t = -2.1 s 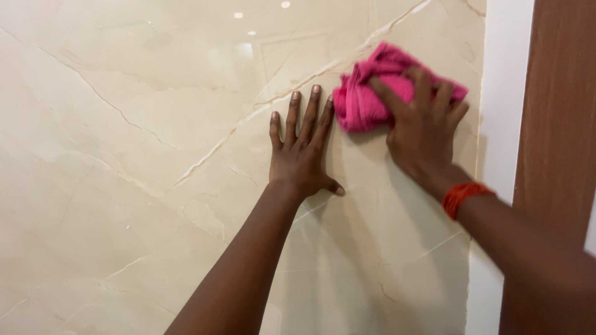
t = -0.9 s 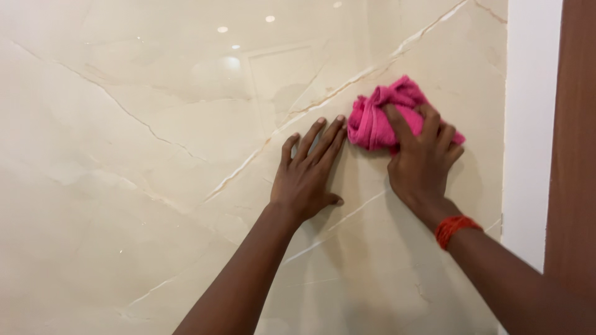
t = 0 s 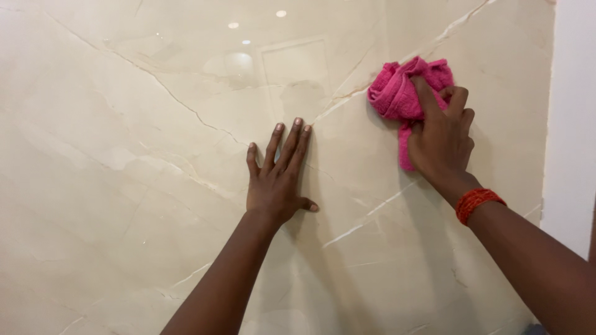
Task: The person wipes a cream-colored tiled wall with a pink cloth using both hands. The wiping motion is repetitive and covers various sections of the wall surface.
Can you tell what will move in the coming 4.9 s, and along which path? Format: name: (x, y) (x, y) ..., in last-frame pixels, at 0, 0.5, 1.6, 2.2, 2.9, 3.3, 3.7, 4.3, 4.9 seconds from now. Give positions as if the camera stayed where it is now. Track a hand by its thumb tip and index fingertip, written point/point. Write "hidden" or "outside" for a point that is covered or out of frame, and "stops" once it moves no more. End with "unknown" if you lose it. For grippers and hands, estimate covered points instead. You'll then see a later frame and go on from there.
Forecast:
pink cloth: (408, 97) (350, 202) (318, 214) (292, 169) (277, 100) (254, 172) (248, 234) (205, 161) (206, 228)
left hand: (316, 217)/(306, 128) (314, 215)/(302, 130) (262, 227)/(241, 148) (240, 246)/(215, 164) (233, 252)/(215, 165) (226, 250)/(215, 173) (204, 256)/(173, 181) (203, 244)/(161, 180) (185, 261)/(175, 228)
right hand: (418, 130)/(416, 84) (356, 228)/(340, 195) (324, 239)/(300, 212) (297, 192)/(275, 163) (287, 130)/(270, 105) (265, 197)/(241, 176) (264, 248)/(231, 238) (221, 181)/(187, 162) (211, 251)/(187, 240)

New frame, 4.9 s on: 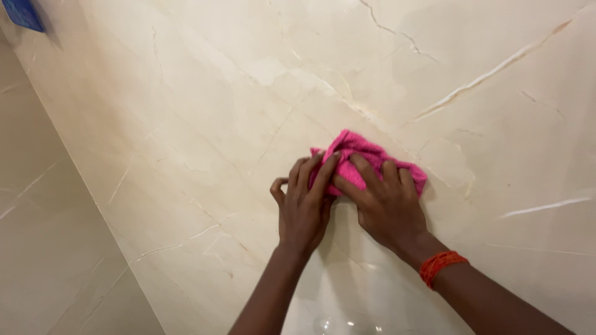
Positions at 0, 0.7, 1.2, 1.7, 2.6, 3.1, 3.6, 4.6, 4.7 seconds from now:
pink cloth: (363, 165) (378, 99) outside (509, 90) outside outside outside outside outside
left hand: (333, 197)/(332, 158) (338, 137)/(342, 90) outside (482, 149)/(479, 89) outside outside outside outside outside
right hand: (364, 192)/(341, 175) (372, 133)/(352, 110) outside (528, 126)/(501, 87) outside outside outside unknown

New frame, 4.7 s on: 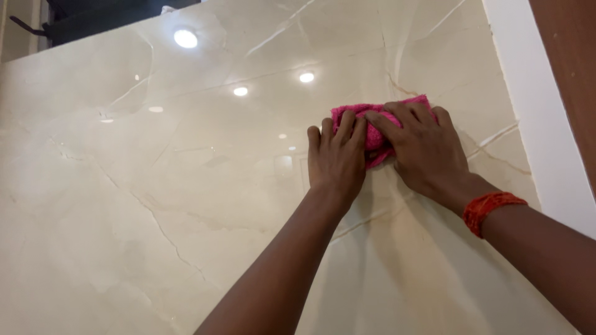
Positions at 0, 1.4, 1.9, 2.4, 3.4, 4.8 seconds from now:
pink cloth: (378, 128) (385, 96) (417, 44) (412, 90) (453, 42) (464, 92)
left hand: (355, 153)/(358, 120) (348, 133)/(334, 97) (348, 133)/(339, 98) (373, 117)/(345, 100) (393, 120)/(377, 85) (395, 121)/(378, 87)
right hand: (392, 147)/(372, 112) (376, 124)/(382, 82) (408, 65)/(407, 23) (409, 119)/(401, 80) (452, 65)/(432, 31) (461, 119)/(441, 82)

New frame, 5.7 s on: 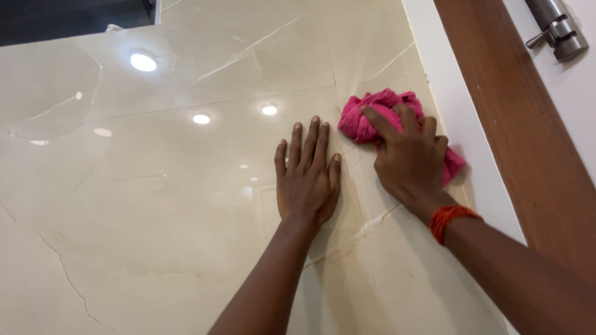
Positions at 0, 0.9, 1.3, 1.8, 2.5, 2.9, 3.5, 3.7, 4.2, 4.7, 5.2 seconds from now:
pink cloth: (388, 121) (348, 261) (334, 169) (290, 200) (262, 197) (259, 168) (241, 144) (219, 174) (212, 137) (181, 180) (141, 236)
left hand: (336, 157)/(324, 123) (272, 241)/(267, 195) (254, 241)/(252, 197) (215, 224)/(203, 187) (199, 230)/(201, 193) (185, 231)/(181, 195) (166, 225)/(161, 196) (158, 230)/(159, 199) (141, 238)/(133, 201) (127, 241)/(113, 199) (79, 261)/(104, 220)
right hand: (381, 145)/(366, 112) (348, 290)/(326, 244) (330, 188)/(316, 147) (289, 219)/(266, 181) (261, 217)/(239, 183) (251, 191)/(236, 155) (235, 165)/(220, 128) (212, 197)/(197, 162) (207, 160)/(193, 129) (174, 203)/(156, 171) (121, 259)/(117, 232)

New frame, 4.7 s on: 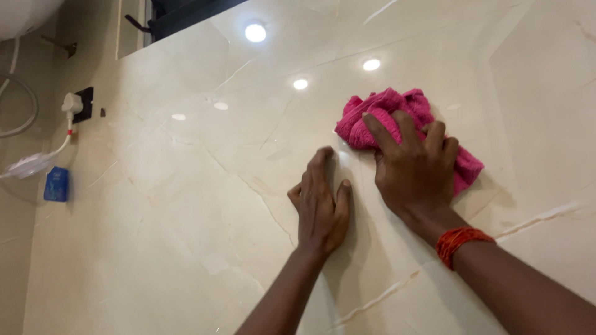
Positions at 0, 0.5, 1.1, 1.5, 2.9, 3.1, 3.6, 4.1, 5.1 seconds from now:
pink cloth: (395, 126) (361, 180) (315, 233) (286, 263) outside outside outside outside outside
left hand: (344, 185)/(328, 147) (308, 201)/(330, 165) (263, 246)/(283, 217) (239, 276)/(258, 248) outside outside outside outside outside
right hand: (385, 150)/(370, 117) (341, 201)/(336, 177) (299, 254)/(290, 228) (273, 287)/(263, 258) outside outside outside outside outside

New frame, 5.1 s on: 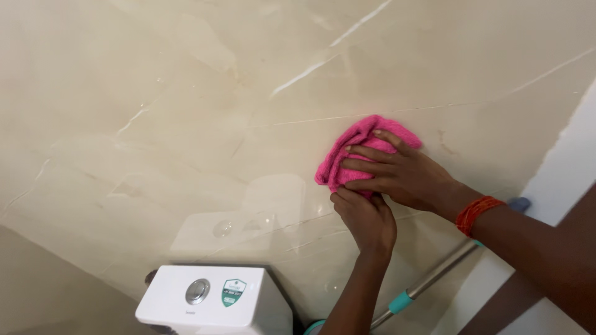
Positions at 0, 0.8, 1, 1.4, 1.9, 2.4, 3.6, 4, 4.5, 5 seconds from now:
pink cloth: (363, 154) (487, 44) outside (544, 82) outside (574, 62) (466, 73) (521, 60) (390, 94) outside
left hand: (375, 196)/(357, 188) (422, 95)/(438, 41) (467, 33)/outside (474, 94)/outside (480, 94)/outside (482, 93)/outside (375, 111)/outside (373, 112)/outside (368, 96)/(399, 3) outside
right hand: (376, 194)/(342, 184) (499, 80)/(474, 37) (513, 40)/outside (526, 119)/(565, 62) (567, 45)/outside (555, 97)/outside (441, 107)/(477, 46) (496, 92)/(549, 27) (378, 128)/(372, 81) outside

